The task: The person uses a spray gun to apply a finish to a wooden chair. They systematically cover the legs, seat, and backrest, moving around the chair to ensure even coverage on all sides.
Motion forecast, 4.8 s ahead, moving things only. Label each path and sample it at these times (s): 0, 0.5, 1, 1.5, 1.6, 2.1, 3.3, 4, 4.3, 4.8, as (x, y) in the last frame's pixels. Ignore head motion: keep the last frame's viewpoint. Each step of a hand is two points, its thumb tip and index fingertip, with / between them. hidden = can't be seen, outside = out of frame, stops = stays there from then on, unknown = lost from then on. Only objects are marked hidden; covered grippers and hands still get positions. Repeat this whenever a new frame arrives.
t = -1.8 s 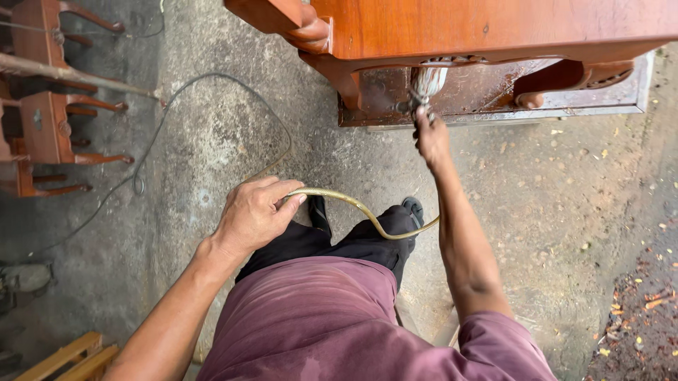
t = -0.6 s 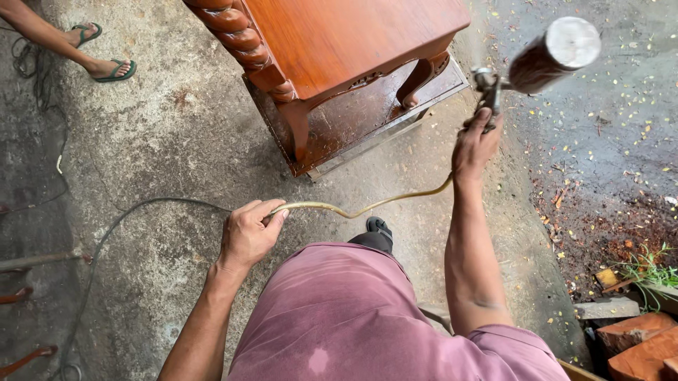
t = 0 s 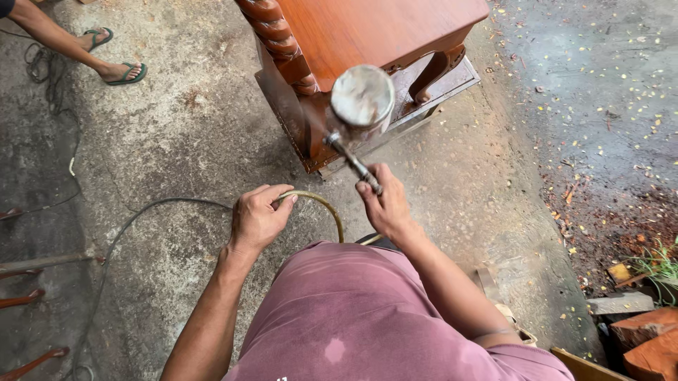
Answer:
metal spray gun with paint cup: (354, 129) (457, 58) (398, 88) (437, 82) (461, 87) (491, 67) (495, 23) (467, 42) (416, 63) (350, 29)
long yellowish air hose: (307, 195) (342, 184) (376, 166) (377, 150) (375, 147) (390, 127) (458, 71) (438, 110) (423, 158) (460, 209)
left hand: (293, 197)/(290, 188) (321, 189)/(322, 185) (361, 169)/(361, 167) (366, 154)/(366, 149) (365, 151)/(365, 146) (382, 129)/(377, 123) (451, 71)/(445, 69) (432, 114)/(423, 121) (422, 163)/(416, 168) (462, 221)/(455, 224)
right hand: (365, 179)/(373, 172) (429, 98)/(449, 90) (396, 115)/(412, 105) (422, 107)/(430, 109) (436, 103)/(439, 110) (492, 78)/(467, 86) (491, 33)/(478, 54) (510, 70)/(498, 69) (463, 84)/(444, 81) (365, 48)/(368, 70)

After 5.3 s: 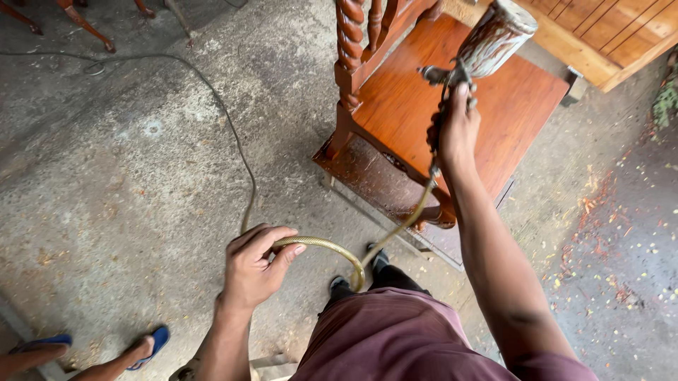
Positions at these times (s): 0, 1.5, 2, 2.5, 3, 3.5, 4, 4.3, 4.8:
metal spray gun with paint cup: (474, 59) hidden outside outside outside outside outside outside outside
long yellowish air hose: (312, 241) (424, 88) (444, 97) (434, 110) (426, 89) (426, 62) (424, 70) (423, 73) (418, 79)
left hand: (298, 244)/(292, 231) (394, 109)/(386, 92) (418, 110)/(411, 96) (413, 120)/(403, 107) (394, 110)/(387, 94) (393, 82)/(388, 65) (397, 82)/(390, 68) (399, 79)/(391, 69) (396, 86)/(390, 75)
right hand: (466, 83)/(447, 104) outside outside outside outside outside outside outside outside

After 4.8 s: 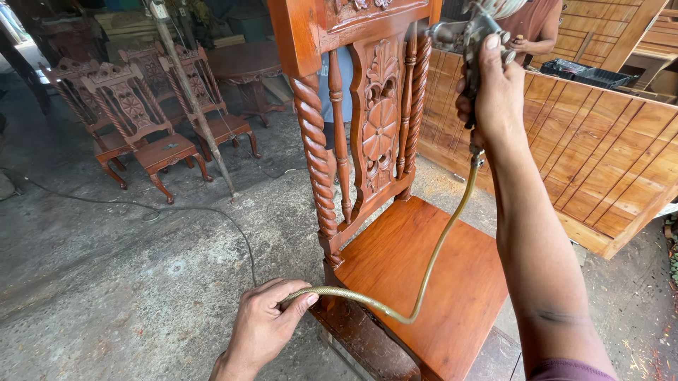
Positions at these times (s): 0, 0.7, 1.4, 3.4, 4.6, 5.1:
metal spray gun with paint cup: (477, 34) (473, 61) (391, 172) hidden (314, 207) (374, 172)
long yellowish air hose: (334, 291) (334, 296) outside outside outside outside
left hand: (314, 297)/(312, 286) (316, 303)/(311, 293) outside outside outside outside
right hand: (495, 35)/(471, 76) (501, 21)/(464, 55) (415, 219)/(441, 209) unknown

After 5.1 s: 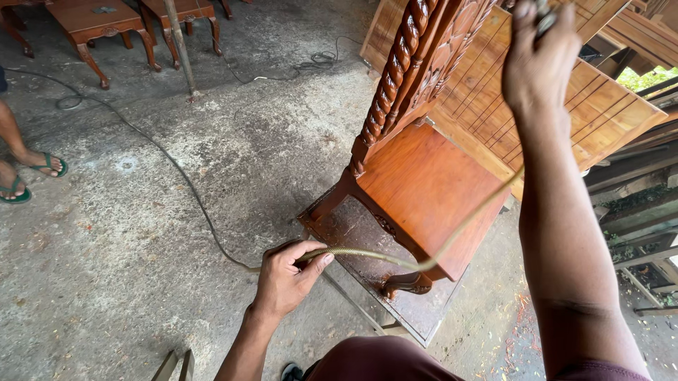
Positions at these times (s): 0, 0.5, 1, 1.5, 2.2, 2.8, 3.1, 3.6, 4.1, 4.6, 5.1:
metal spray gun with paint cup: (542, 16) (445, 84) (589, 21) outside outside outside outside outside outside outside outside
long yellowish air hose: (350, 252) (356, 250) (383, 215) (447, 158) (438, 146) (428, 141) (424, 145) (427, 149) (435, 149) (433, 146) (391, 199)
left hand: (330, 258)/(328, 248) (339, 253)/(335, 242) (365, 215)/(360, 207) (432, 162)/(426, 153) (420, 148)/(414, 141) (408, 147)/(402, 143) (400, 148)/(395, 145) (412, 148)/(406, 147) (419, 149)/(412, 147) (417, 150)/(408, 147) (370, 201)/(364, 192)
right hand: (529, 10)/(530, 35) (437, 125)/(461, 135) (591, 69)/(542, 97) outside outside outside outside outside outside outside outside

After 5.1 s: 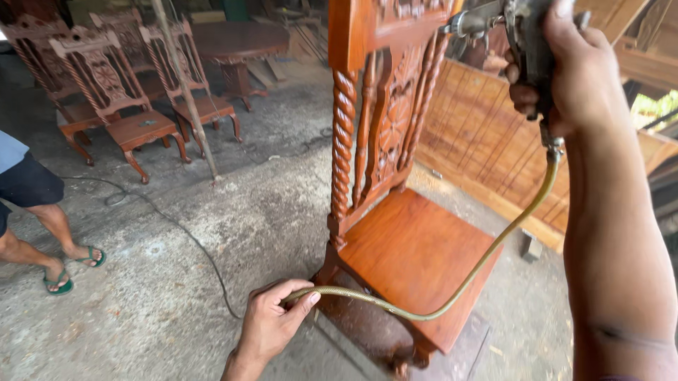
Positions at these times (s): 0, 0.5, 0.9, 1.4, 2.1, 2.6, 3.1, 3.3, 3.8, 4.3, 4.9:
metal spray gun with paint cup: (524, 26) (554, 158) (501, 163) (462, 166) (553, 83) (477, 141) (496, 114) (540, 90) (491, 124) (491, 121) (502, 124)
long yellowish air hose: (337, 291) (349, 367) outside outside (499, 380) (500, 373) (499, 367) (498, 365) (498, 364) (498, 361) outside
left hand: (314, 296)/(311, 286) outside/(319, 368) outside outside outside outside outside outside outside outside outside
right hand: outside/(523, 36) (571, 94)/(547, 118) (589, 74)/(567, 94) (483, 201)/(491, 192) (550, 87)/(538, 84) (494, 174)/(505, 169) (502, 146)/(510, 142) (546, 104)/(537, 101) (504, 159)/(510, 155) (499, 153)/(508, 151) (507, 129)/(499, 150)

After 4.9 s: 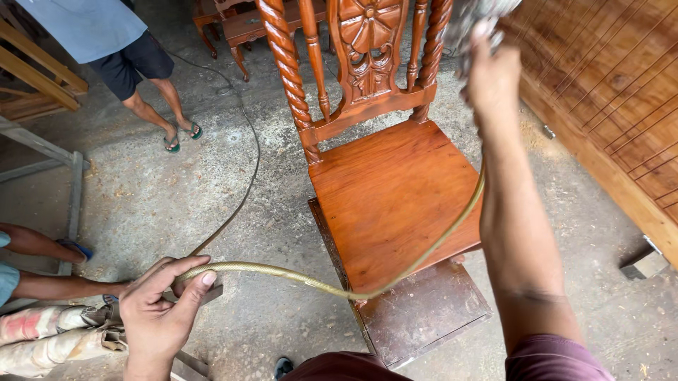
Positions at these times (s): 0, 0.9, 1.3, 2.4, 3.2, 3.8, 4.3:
metal spray gun with paint cup: (475, 26) (415, 140) (449, 259) (588, 178) (484, 120) (544, 206) (558, 210)
long yellowish air hose: (246, 267) (208, 288) (215, 336) outside outside outside outside
left hand: (211, 277)/(203, 259) (167, 297)/(157, 287) (182, 341)/(175, 343) outside outside outside outside
right hand: (478, 34)/(467, 65) (422, 149)/(411, 173) (457, 257)/(458, 253) (575, 200)/(565, 211) (481, 154)/(493, 148) (574, 221)/(547, 225) (587, 235)/(565, 242)

